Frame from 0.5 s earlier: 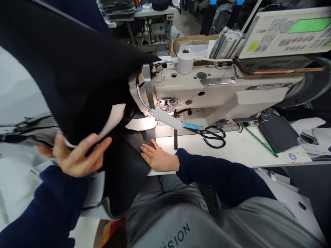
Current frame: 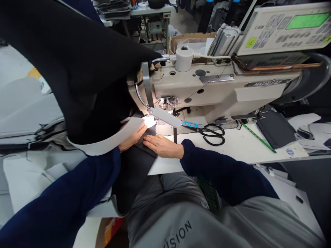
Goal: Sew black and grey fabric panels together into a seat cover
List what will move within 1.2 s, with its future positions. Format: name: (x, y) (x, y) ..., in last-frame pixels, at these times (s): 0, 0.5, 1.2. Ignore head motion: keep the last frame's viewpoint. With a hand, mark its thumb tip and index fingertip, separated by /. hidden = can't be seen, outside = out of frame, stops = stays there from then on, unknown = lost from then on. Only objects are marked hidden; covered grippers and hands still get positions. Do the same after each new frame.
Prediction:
right hand: (152, 148)/(143, 144) (148, 148)/(148, 148) (165, 150)/(165, 152)

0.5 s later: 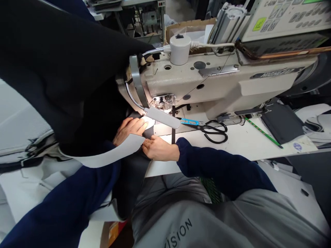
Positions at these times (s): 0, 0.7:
left hand: (143, 132)/(147, 126) (149, 133)/(150, 135)
right hand: (147, 149)/(147, 149) (165, 151)/(166, 152)

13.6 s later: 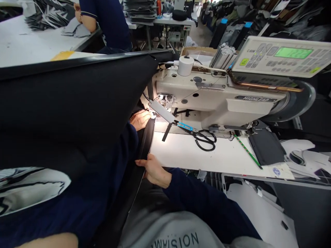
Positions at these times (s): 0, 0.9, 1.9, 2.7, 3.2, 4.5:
black and grey fabric seat cover: (83, 117) (79, 126) (70, 98) (92, 115) (95, 113) (100, 111)
left hand: (150, 117)/(153, 119) (152, 119)/(153, 123) (151, 129)/(148, 128) (152, 135)/(152, 132) (154, 125)/(153, 125) (155, 141)/(157, 146)
right hand: (134, 163)/(138, 157) (147, 158)/(150, 161) (143, 150)/(143, 154) (149, 157)/(152, 159) (151, 152)/(154, 153) (155, 160)/(158, 158)

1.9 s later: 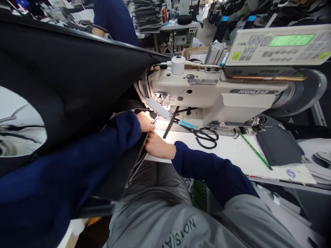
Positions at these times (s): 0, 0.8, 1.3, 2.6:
black and grey fabric seat cover: (83, 100) (101, 114) (103, 113) (108, 111)
left hand: (152, 127)/(150, 126) (154, 133)/(154, 131) (156, 123)/(155, 124) (153, 137)/(156, 142)
right hand: (144, 146)/(144, 150) (151, 154)/(154, 155) (151, 149)/(155, 150) (156, 157)/(159, 155)

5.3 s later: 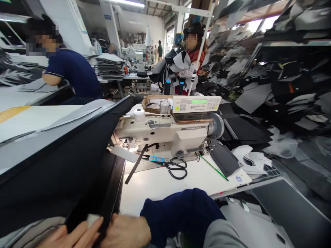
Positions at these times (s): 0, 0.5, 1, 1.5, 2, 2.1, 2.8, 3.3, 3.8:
black and grey fabric seat cover: (67, 169) (54, 174) (48, 180) (48, 180) (46, 174) (47, 174) (59, 157) (65, 160) (65, 160)
narrow black fabric strip: (136, 165) (136, 165) (136, 165) (136, 165) (136, 165) (136, 165) (141, 155) (152, 151) (152, 151)
right hand: outside outside (111, 245)/(113, 242) outside (113, 245)/outside (114, 237)/(120, 243) (138, 164)/(140, 166) (120, 216)/(120, 217) (120, 205)/(120, 206)

